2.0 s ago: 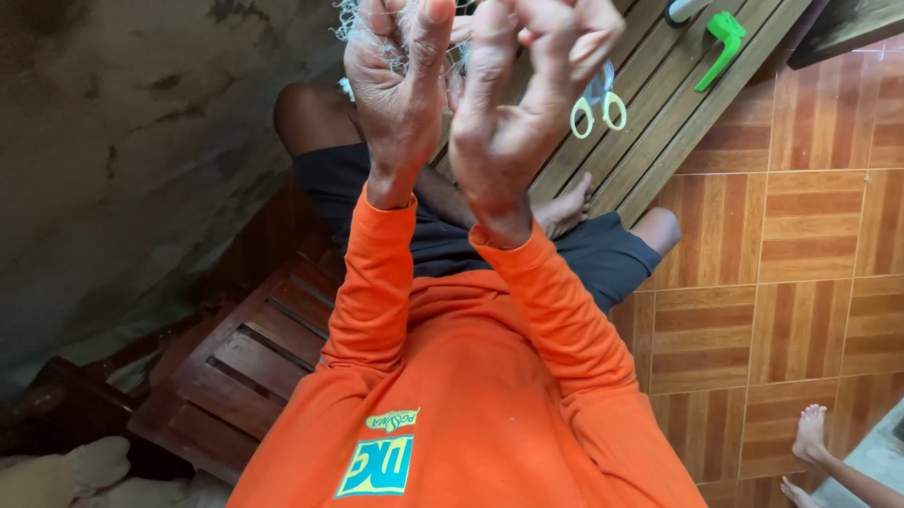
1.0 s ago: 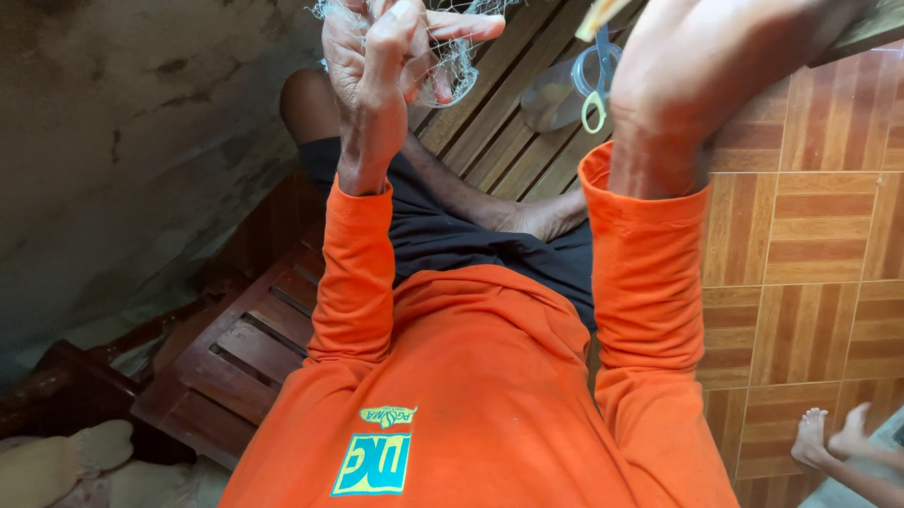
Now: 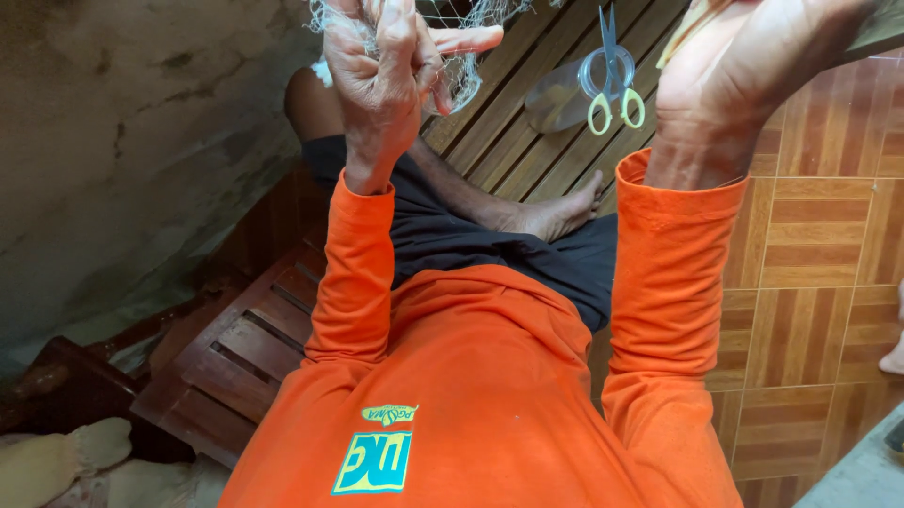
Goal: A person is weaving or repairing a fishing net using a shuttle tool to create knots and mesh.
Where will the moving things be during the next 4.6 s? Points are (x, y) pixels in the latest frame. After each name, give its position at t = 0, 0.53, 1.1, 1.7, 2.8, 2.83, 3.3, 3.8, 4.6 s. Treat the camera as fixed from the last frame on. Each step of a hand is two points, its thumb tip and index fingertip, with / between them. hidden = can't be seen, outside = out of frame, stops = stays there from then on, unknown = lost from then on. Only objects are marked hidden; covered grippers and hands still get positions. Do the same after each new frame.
yellow netting shuttle: (686, 31) (697, 47) (713, 84) (581, 10) (542, 44) (544, 41) (555, 18) (562, 0) (400, 141)
pale blue fishing net: (441, 49) (448, 42) (452, 35) (446, 13) (456, 5) (457, 4) (459, 8) (470, 25) (452, 15)
left hand: (408, 6)/(429, 22) (413, 7)/outside (417, 4)/outside (472, 5)/outside (499, 29)/(425, 40) (496, 30)/(426, 39) (465, 24)/(434, 39) (450, 24)/(434, 31) (420, 44)/(410, 50)
right hand: outside/(770, 26) outside/(800, 5) outside/(784, 3) (605, 41)/(585, 23) (523, 37)/outside (517, 37)/outside outside (757, 244)/(886, 33) (421, 153)/(433, 127)

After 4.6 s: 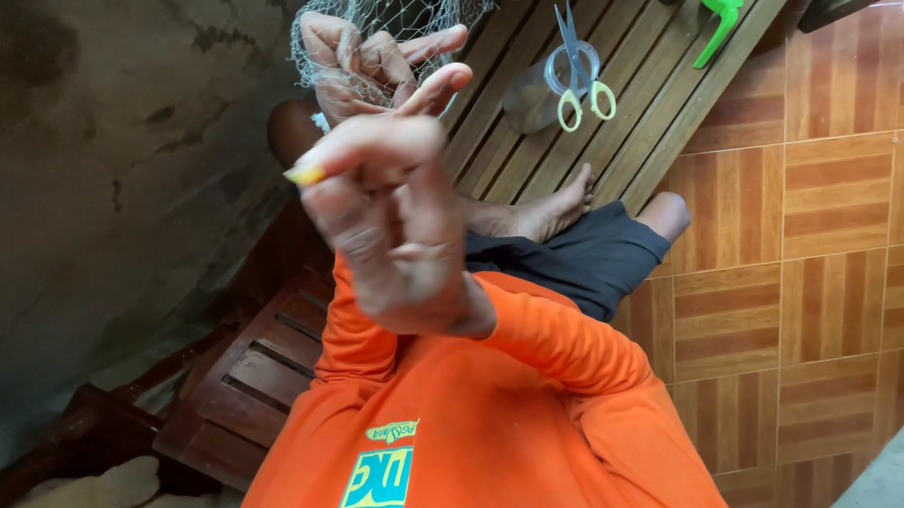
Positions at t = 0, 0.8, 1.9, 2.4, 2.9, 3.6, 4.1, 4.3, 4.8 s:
yellow netting shuttle: (308, 175) (487, 87) (447, 54) (473, 61) (564, 93) (516, 177) (485, 191) (480, 200) (466, 172)
pale blue fishing net: (395, 35) (401, 37) (399, 32) (398, 30) (399, 41) (403, 50) (402, 52) (402, 53) (396, 58)
left hand: (367, 68)/(362, 73) (370, 39)/(366, 62) (343, 44)/(369, 57) (391, 48)/(362, 69) (387, 54)/(357, 64) (364, 43)/(371, 54) (361, 44)/(383, 38) (359, 40)/(381, 31) (347, 41)/(366, 4)
right hand: (330, 183)/(341, 156) (488, 85)/(489, 52) (463, 75)/(460, 49) (458, 65)/(451, 36) (633, 156)/(613, 115) (573, 139)/(542, 131) (512, 145)/(479, 138) (501, 151)/(468, 132) (445, 167)/(433, 142)

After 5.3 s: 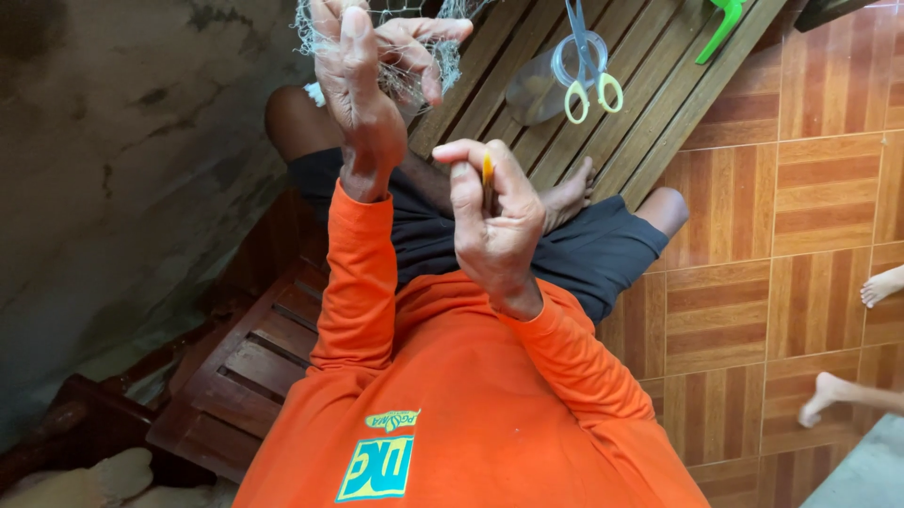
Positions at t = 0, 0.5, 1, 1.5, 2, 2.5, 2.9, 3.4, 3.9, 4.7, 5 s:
yellow netting shuttle: (487, 178) (494, 158) (486, 141) (571, 69) (517, 136) (572, 9) (579, 25) (571, 42) (619, 67) (581, 52) (589, 67)
pale blue fishing net: (410, 42) (410, 45) (410, 46) (399, 53) (418, 45) (425, 47) (428, 1) (445, 25) (506, 47) (459, 55) (475, 48)
left hand: (360, 21)/outside (361, 22)/outside (361, 26)/outside (331, 22)/outside (347, 25)/outside (266, 28)/(298, 17) outside outside/(334, 4) outside outside outside
right hand: (460, 163)/(437, 159) (465, 152)/(442, 153) (459, 149)/(437, 150) (536, 69)/(511, 59) outside/(488, 0) outside outside outside outside/(637, 15) outside outside

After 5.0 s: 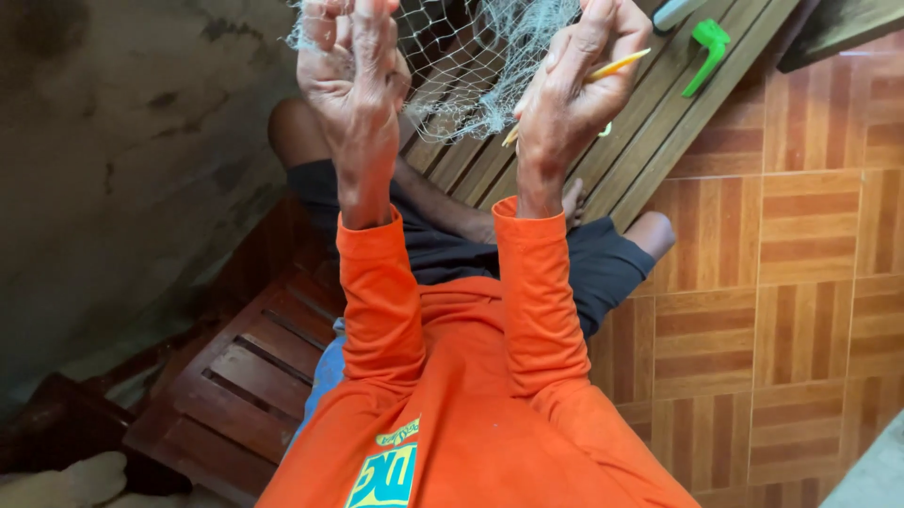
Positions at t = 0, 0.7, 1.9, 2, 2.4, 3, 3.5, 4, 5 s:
yellow netting shuttle: (579, 85) (589, 90) (573, 84) (572, 85) (569, 89) (623, 115) (538, 319) (580, 151) (489, 393)
pale blue fishing net: (473, 63) (478, 79) (475, 89) (477, 92) (476, 103) (416, 69) (413, 40) (415, 46) (389, 42)
left hand: (368, 12)/outside (371, 21)/outside (405, 34)/outside (414, 36)/(457, 11) (415, 40)/outside (403, 67)/(386, 9) (476, 65)/outside (361, 36)/outside (408, 48)/(352, 3)
right hand: (608, 11)/(583, 23) (605, 26)/(589, 32) (572, 24)/(556, 30) (570, 27)/(555, 32) (568, 28)/(550, 38) (603, 81)/(562, 101) (493, 282)/(483, 285) (581, 169)/(569, 133) (514, 389)/(455, 341)

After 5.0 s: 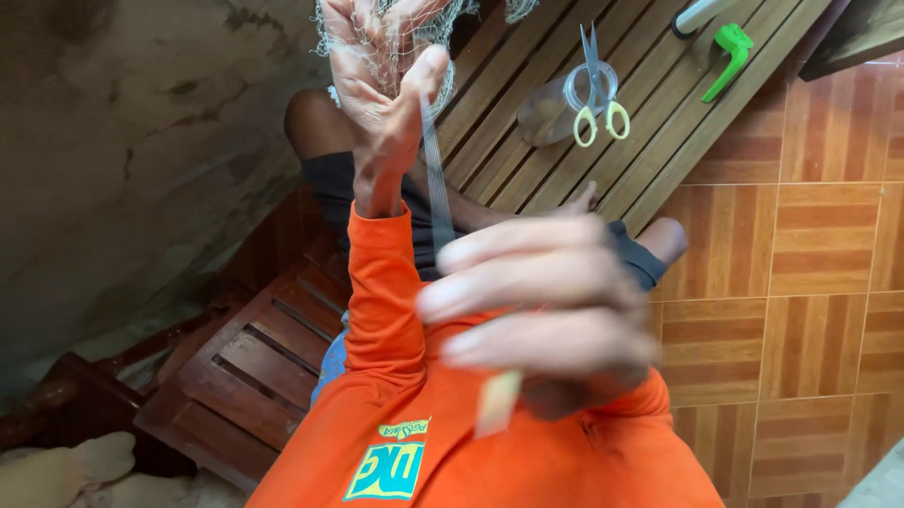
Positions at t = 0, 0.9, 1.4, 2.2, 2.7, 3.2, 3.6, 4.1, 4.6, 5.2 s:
yellow netting shuttle: (500, 395) (471, 71) (471, 68) (458, 56) (451, 59) (460, 68) (453, 72) (456, 78) (508, 136) (614, 116)
pale blue fishing net: (410, 40) (419, 65) (433, 74) (429, 75) (420, 77) (425, 68) (425, 63) (421, 68) (425, 61) (438, 57)
left hand: (429, 46)/outside (371, 36)/(453, 7) (378, 43)/(416, 4) (358, 37)/(427, 51) (359, 28)/(419, 66) (359, 43)/(469, 20) (347, 50)/(412, 67) (321, 58)/(418, 64) (330, 70)/(408, 62) (370, 65)/(416, 62)
right hand: (526, 393)/(467, 342) (493, 77)/(475, 66) (482, 71)/(472, 60) (475, 64)/(465, 54) (469, 66)/(459, 56) (469, 77)/(492, 45) (464, 77)/(483, 24) (481, 88)/(467, 76) (522, 138)/(510, 134) (632, 117)/(619, 103)

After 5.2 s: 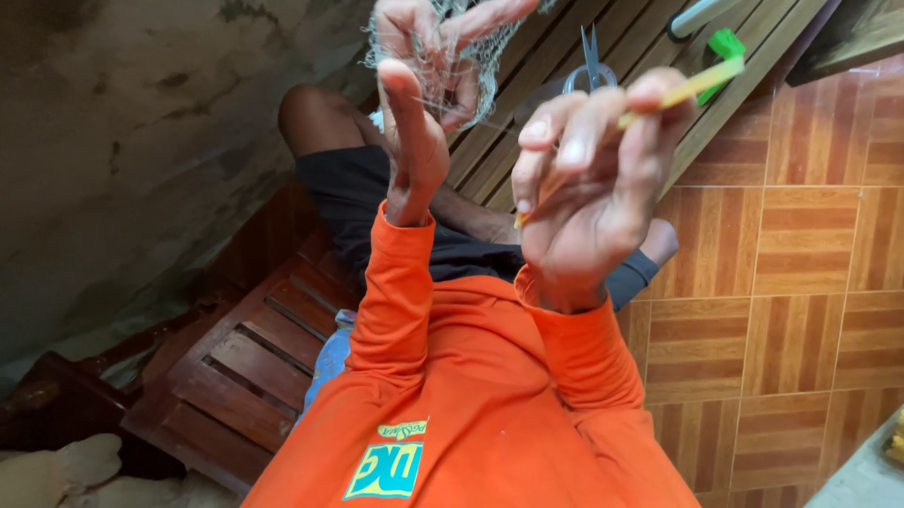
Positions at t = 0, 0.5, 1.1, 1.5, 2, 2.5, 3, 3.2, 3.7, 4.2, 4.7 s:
yellow netting shuttle: (629, 121) (572, 108) (661, 172) (613, 154) (581, 163) (522, 69) (483, 80) (478, 86) (466, 78) (474, 74) (487, 80)
pale blue fishing net: (449, 59) (448, 66) (435, 58) (439, 57) (425, 55) (431, 71) (426, 75) (429, 75) (425, 78) (431, 80) (386, 50)
left hand: (383, 67)/(424, 63) (372, 55)/(425, 57) (420, 31)/(412, 39) (429, 40)/(413, 57) (482, 59)/(424, 56) (396, 37)/(432, 24) (396, 39)/(441, 34) (401, 40)/(439, 31) (395, 35)/(457, 43) (402, 23)/(451, 36) (428, 36)/(438, 57)
right hand: (645, 123)/(634, 109) (588, 103)/(574, 85) (673, 186)/(666, 162) (634, 160)/(614, 144) (599, 171)/(573, 157) (534, 87)/(520, 76) (502, 85)/(484, 73) (495, 86)/(480, 78) (483, 84)/(473, 77) (494, 76)/(478, 69) (458, 74)/(480, 26)

